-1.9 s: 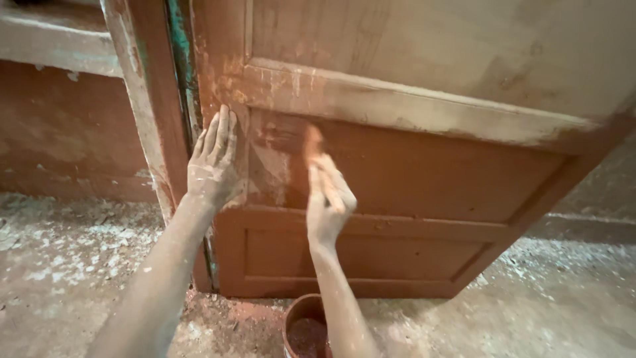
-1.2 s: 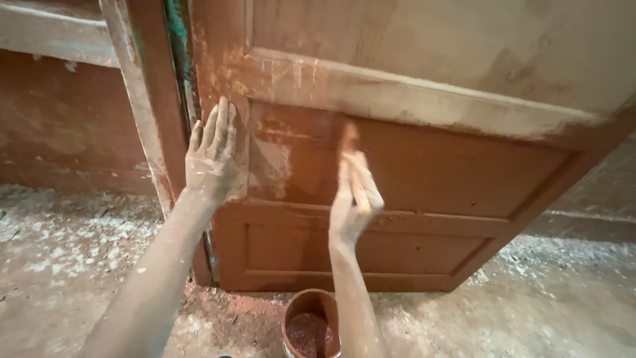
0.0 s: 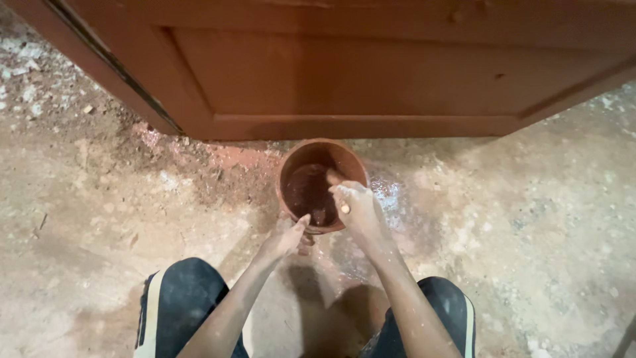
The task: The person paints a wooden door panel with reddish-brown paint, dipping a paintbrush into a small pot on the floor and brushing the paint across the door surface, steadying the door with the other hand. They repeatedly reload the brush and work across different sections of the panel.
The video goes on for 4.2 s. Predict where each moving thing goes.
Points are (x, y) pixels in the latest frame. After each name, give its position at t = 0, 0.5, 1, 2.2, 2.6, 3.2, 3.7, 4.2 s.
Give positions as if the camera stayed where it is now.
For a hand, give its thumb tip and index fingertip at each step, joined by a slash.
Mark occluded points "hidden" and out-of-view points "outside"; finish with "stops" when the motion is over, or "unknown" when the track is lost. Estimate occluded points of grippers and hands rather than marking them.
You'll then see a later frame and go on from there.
wooden paintbrush: (336, 184) (325, 191) (324, 186) (314, 178) (319, 201) (274, 169) (347, 142) (405, 106)
small round reddish-brown paint pot: (321, 186) (321, 186) (321, 186) (326, 181) (324, 182) (209, 188) hidden hidden
left hand: (306, 218)/(304, 217) (308, 217)/(300, 212) (309, 215)/(313, 220) (303, 202)/(290, 205) (299, 202)/(284, 201) (169, 215)/(176, 211) unknown
right hand: (337, 198)/(332, 190) (336, 200)/(326, 193) (336, 195)/(325, 191) (318, 191)/(307, 186) (321, 199)/(314, 193) (292, 174)/(286, 162) (384, 157)/(375, 144) (431, 143)/(434, 125)

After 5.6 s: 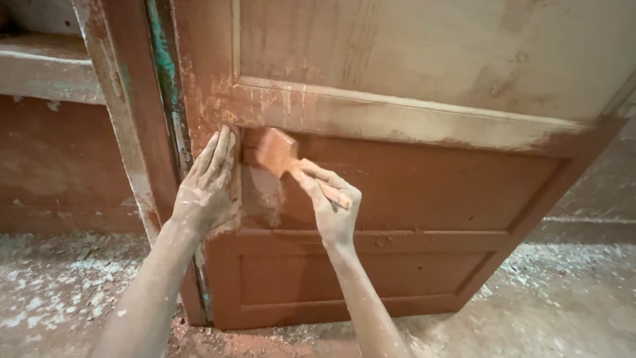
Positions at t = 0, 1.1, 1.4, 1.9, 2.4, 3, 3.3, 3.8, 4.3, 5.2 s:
wooden paintbrush: (296, 167) (361, 185) (333, 183) (280, 180) (272, 218) (277, 260) (292, 251) (325, 342) outside outside
left hand: (230, 187)/(228, 136) (237, 199)/(229, 138) (237, 205)/(229, 144) (229, 202)/(229, 140) (225, 192)/(229, 139) (198, 335)/(185, 330) outside outside outside outside
right hand: (305, 178)/(306, 166) (374, 205)/(381, 192) (339, 194)/(343, 187) (281, 216)/(274, 201) (277, 257)/(273, 253) (284, 291)/(269, 282) (303, 287)/(292, 274) outside/(328, 353) outside/(310, 355) outside

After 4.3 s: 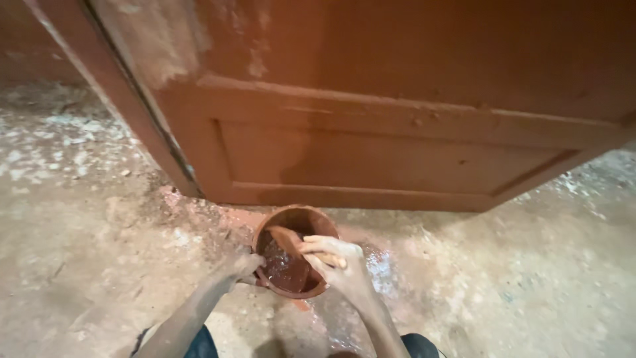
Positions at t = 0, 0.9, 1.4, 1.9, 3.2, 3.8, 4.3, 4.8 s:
wooden paintbrush: (303, 249) (314, 260) (330, 244) (313, 254) (318, 251) (309, 254) (395, 249) (374, 219)
small round reddish-brown paint pot: (296, 252) (318, 245) (317, 245) (318, 246) (317, 242) (318, 243) (321, 243) (281, 252)
left hand: (261, 260)/(264, 266) (286, 248)/(289, 249) (284, 251)/(286, 252) (286, 250)/(287, 253) (284, 244)/(283, 247) (284, 240)/(283, 244) (286, 247)/(281, 243) (234, 200)/(211, 148)
right hand: (309, 258)/(305, 246) (317, 268)/(312, 261) (331, 250)/(326, 246) (319, 259)/(310, 250) (322, 250)/(319, 248) (315, 254)/(306, 253) (419, 270)/(419, 256) (386, 222)/(388, 212)

